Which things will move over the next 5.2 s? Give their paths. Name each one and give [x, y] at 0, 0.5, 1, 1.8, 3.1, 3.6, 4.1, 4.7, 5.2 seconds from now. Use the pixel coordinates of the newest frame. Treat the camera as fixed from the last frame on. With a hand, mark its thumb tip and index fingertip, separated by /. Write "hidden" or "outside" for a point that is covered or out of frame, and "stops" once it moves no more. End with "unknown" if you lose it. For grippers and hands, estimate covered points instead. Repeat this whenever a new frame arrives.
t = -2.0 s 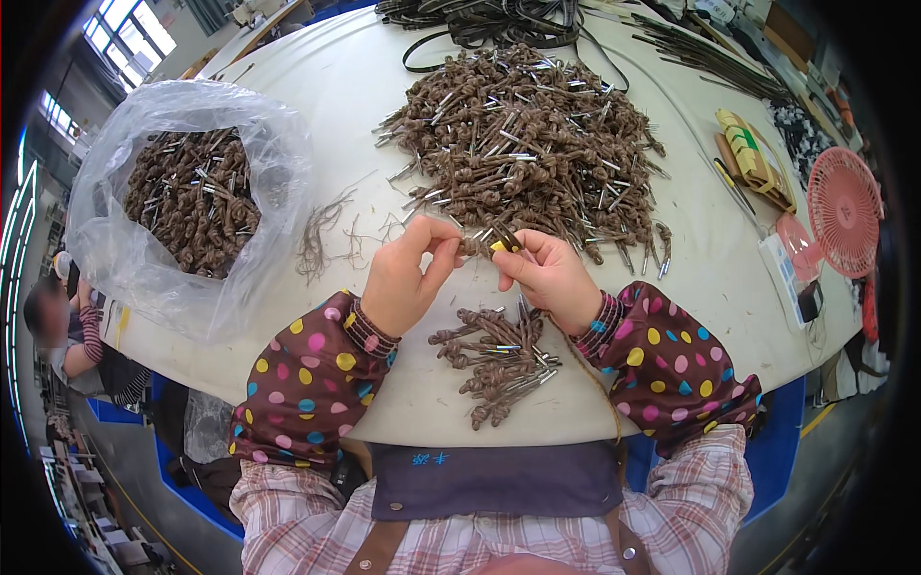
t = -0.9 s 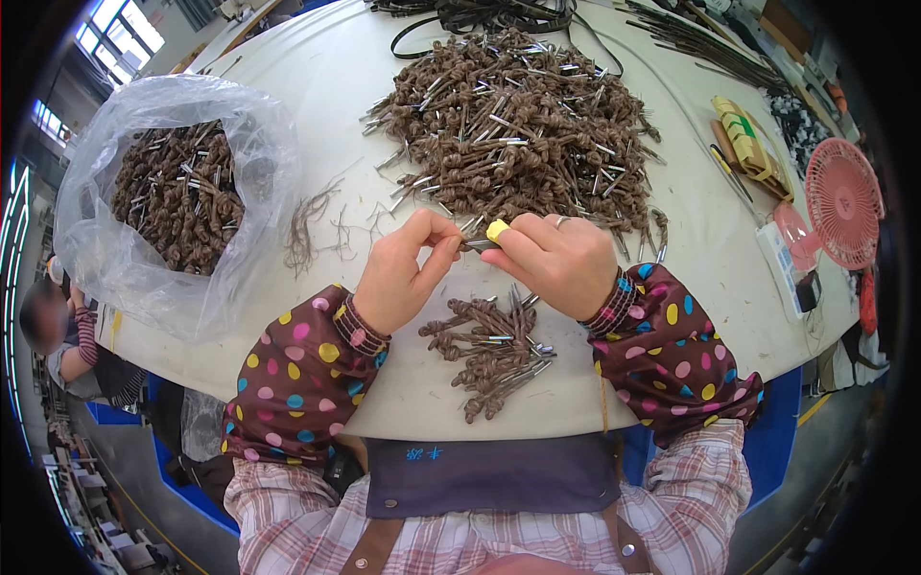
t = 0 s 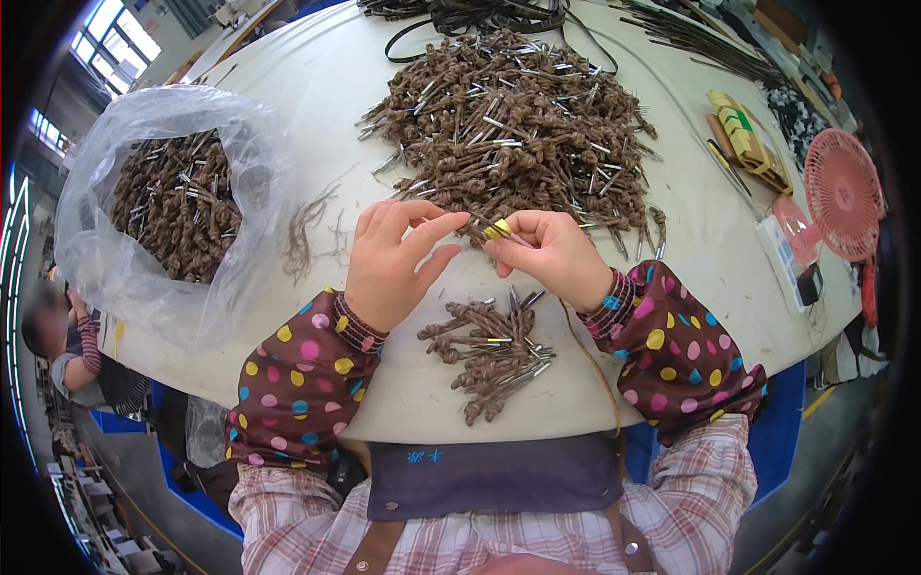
pink-handled thread snips: [507, 234] [491, 243] [509, 245] [496, 261] [498, 230] [505, 233] [494, 245] [496, 253] [492, 254]
brown knotted cord with metal tips: [475, 233] [465, 256] [481, 243] [463, 253] [458, 256] [458, 224] [460, 244] [446, 284] [440, 255]
left hand: [443, 243]/[456, 213] [441, 245]/[446, 236] [404, 209]/[402, 194] [436, 235]/[431, 229] [426, 230]/[421, 228] [383, 200]/[381, 194] [449, 254]/[455, 234] [447, 264]/[456, 267] [436, 243]/[440, 241]
right hand: [490, 247]/[492, 251] [482, 261]/[494, 274] [497, 249]/[505, 237] [479, 269]/[486, 260] [477, 246]/[481, 228] [498, 237]/[493, 215] [494, 256]/[487, 234] [482, 268]/[474, 232] [468, 263]/[491, 250]

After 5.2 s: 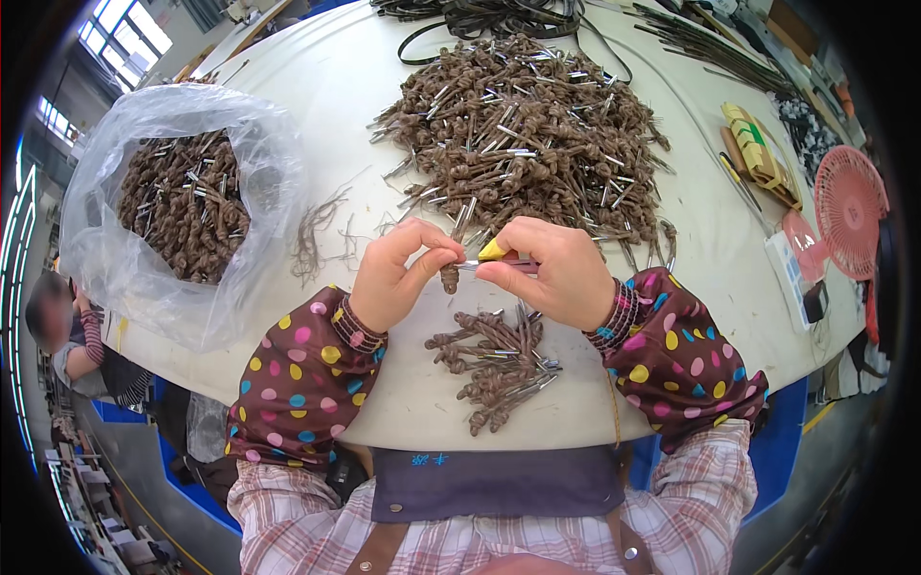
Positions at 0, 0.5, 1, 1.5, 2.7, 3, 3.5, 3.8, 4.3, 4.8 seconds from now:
pink-handled thread snips: [504, 266] [497, 270] [501, 272] [503, 273] [509, 248] [517, 246] [530, 238] [526, 235] [511, 246] [485, 255]
brown knotted cord with metal tips: [452, 264] [452, 273] [455, 279] [457, 281] [453, 282] [479, 252] [469, 247] [469, 254] [473, 261] [466, 261]
left hand: [448, 252]/[452, 250] [456, 266]/[456, 262] [459, 265]/[455, 263] [462, 269]/[458, 267] [457, 267]/[455, 276] [465, 269]/[462, 267] [442, 238]/[455, 234] [449, 257]/[478, 264] [454, 266]/[474, 258] [451, 260]/[473, 255]
right hand: [480, 274]/[503, 261] [481, 280]/[502, 268] [482, 281]/[501, 269] [484, 285]/[502, 268] [488, 263]/[491, 222] [501, 258]/[507, 239] [507, 245]/[512, 222] [502, 250]/[503, 227] [498, 259]/[509, 228] [495, 272]/[509, 251]

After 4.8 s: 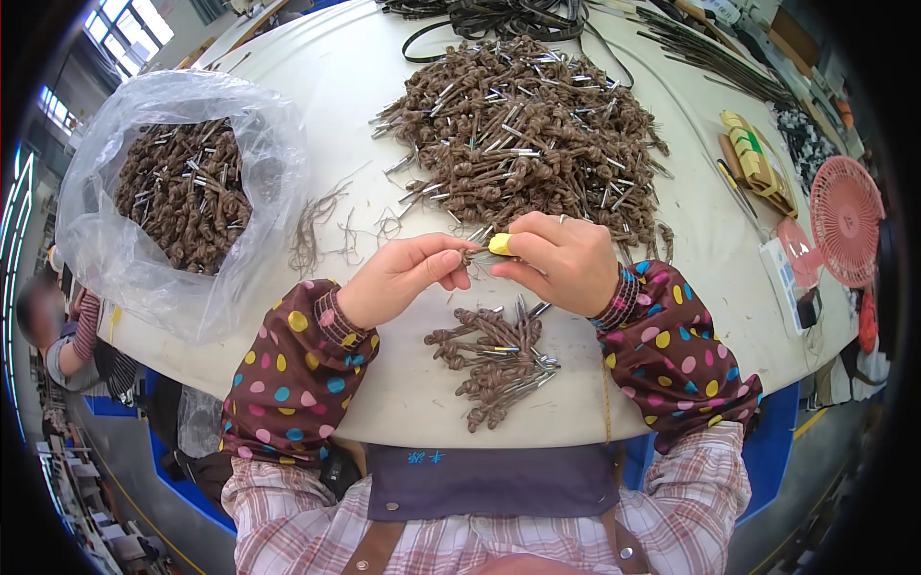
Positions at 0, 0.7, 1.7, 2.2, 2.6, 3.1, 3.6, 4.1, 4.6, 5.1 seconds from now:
pink-handled thread snips: [489, 252] [490, 255] [509, 258] [510, 255] [503, 258] [523, 254] [489, 268] [518, 241] [500, 246] [491, 250]
brown knotted cord with metal tips: [469, 257] [470, 261] [473, 264] [472, 260] [471, 263] [478, 260] [474, 279] [476, 251] [468, 252] [467, 252]
right hand: [499, 269]/[513, 248] [499, 267]/[516, 249] [500, 268]/[510, 249] [500, 264]/[510, 242] [500, 267]/[514, 250] [501, 263]/[504, 246] [492, 268]/[488, 234] [501, 248]/[512, 193] [497, 260]/[508, 228] [498, 264]/[507, 240]

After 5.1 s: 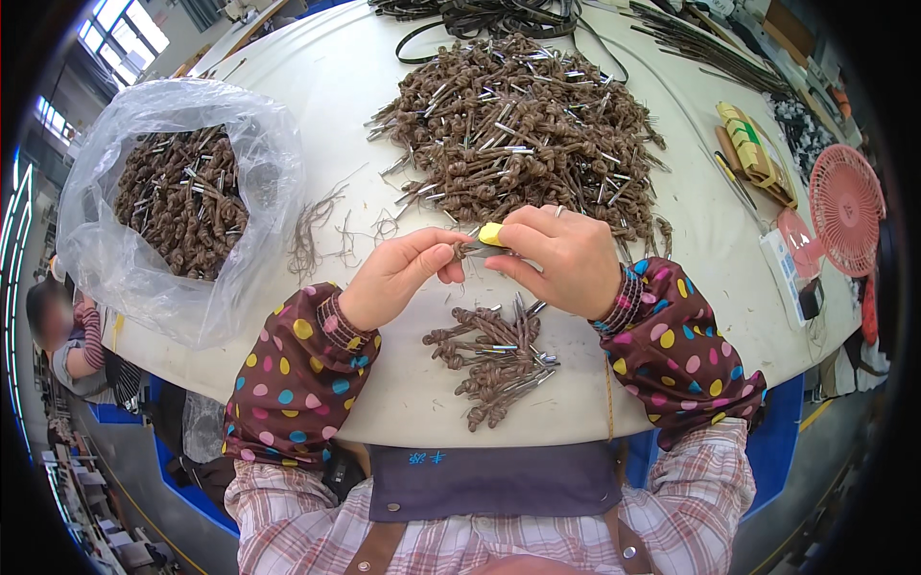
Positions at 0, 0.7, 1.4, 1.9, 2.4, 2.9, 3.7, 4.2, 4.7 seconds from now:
pink-handled thread snips: [486, 249] [484, 252] [509, 225] [524, 222] [500, 240] [497, 240] [500, 235] [518, 230] [526, 226]
brown knotted cord with metal tips: [463, 252] [463, 253] [474, 246] [479, 245] [468, 247] [468, 247] [471, 246] [471, 243] [471, 232]
right hand: [494, 263]/[502, 238] [492, 259]/[500, 241] [494, 233]/[497, 237] [498, 232]/[501, 233] [492, 258]/[504, 222] [493, 256]/[506, 224] [495, 252]/[506, 221] [499, 239]/[513, 210] [496, 234]/[516, 200]

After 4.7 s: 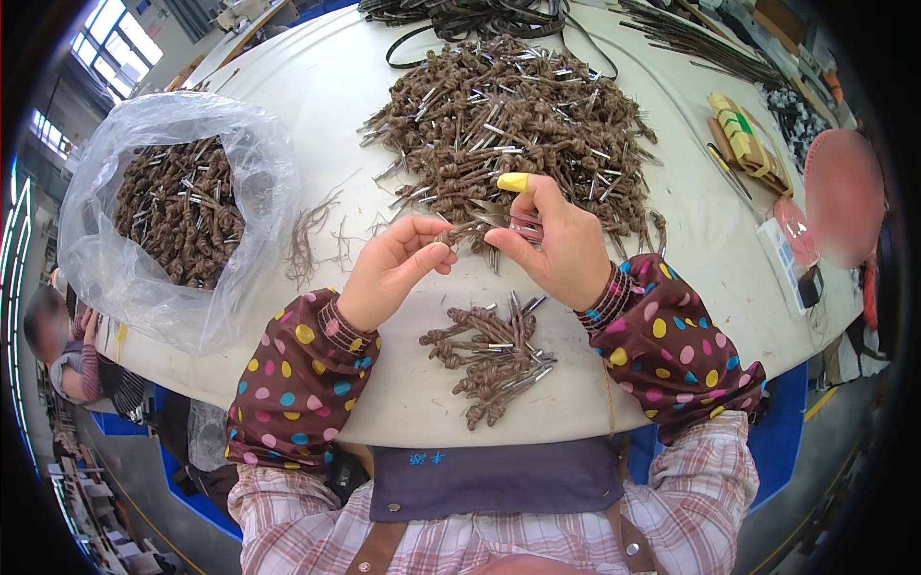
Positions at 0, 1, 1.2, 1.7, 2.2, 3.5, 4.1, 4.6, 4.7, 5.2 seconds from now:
pink-handled thread snips: [518, 226] [476, 239] [475, 239] [516, 216] [531, 217] [522, 258] [521, 259] [518, 261] [520, 262] [514, 266]
brown knotted cord with metal tips: [463, 233] [456, 245] [455, 245] [465, 231] [469, 231] [495, 274] [495, 282] [487, 282] [489, 283] [466, 264]
left hand: [445, 251]/[449, 231] [445, 254]/[455, 236] [445, 255]/[455, 236] [446, 253]/[455, 234] [453, 257]/[457, 236] [463, 281]/[469, 269] [472, 286]/[488, 276] [475, 280]/[479, 274] [477, 281]/[482, 275] [457, 263]/[463, 254]
right hand: [488, 234]/[507, 200] [487, 254]/[499, 236] [489, 251]/[500, 237] [493, 229]/[503, 209] [504, 222]/[510, 201] [498, 260]/[503, 215] [498, 259]/[503, 213] [493, 261]/[498, 212] [491, 263]/[496, 209] [497, 275]/[514, 257]

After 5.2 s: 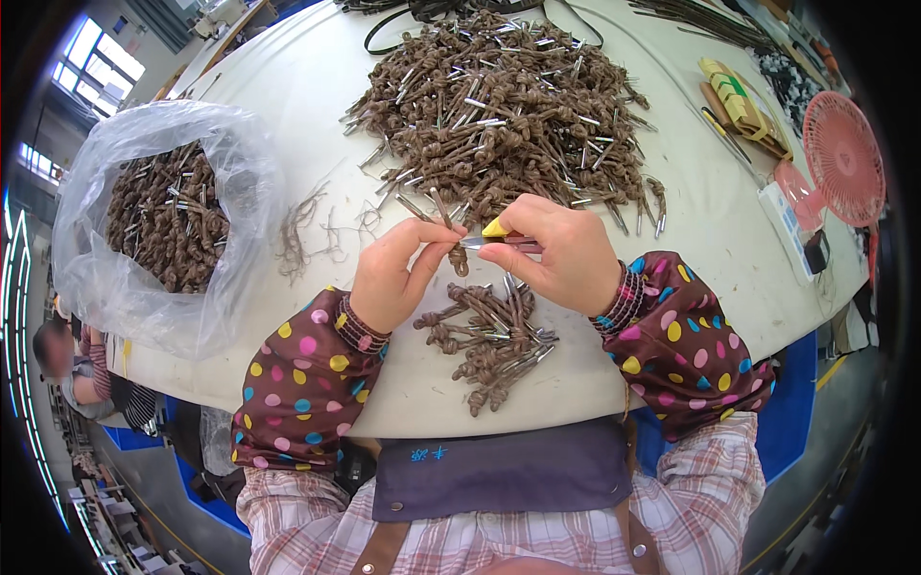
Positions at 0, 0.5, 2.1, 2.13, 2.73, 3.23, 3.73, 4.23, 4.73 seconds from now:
pink-handled thread snips: [504, 243] [493, 254] [534, 185] [534, 185] [526, 225] [526, 231] [518, 217] stops
brown knotted cord with metal tips: hidden hidden [498, 202] [499, 202] [486, 222] [485, 247] [468, 227] stops
left hand: [445, 244]/[450, 235] [451, 250]/[456, 245] [482, 208]/[477, 192] [480, 207]/[475, 193] [449, 232]/[445, 205] [451, 231]/[461, 227] [421, 204]/[441, 206] [440, 225]/[451, 193] [432, 219]/[439, 211]
right hand: [487, 254]/[504, 233] [483, 264]/[502, 248] [521, 190]/[516, 182] [521, 192]/[516, 181] [502, 241]/[495, 199] [498, 242]/[494, 199] [497, 228]/[489, 200] [504, 232]/[500, 227] [498, 229]/[495, 226]

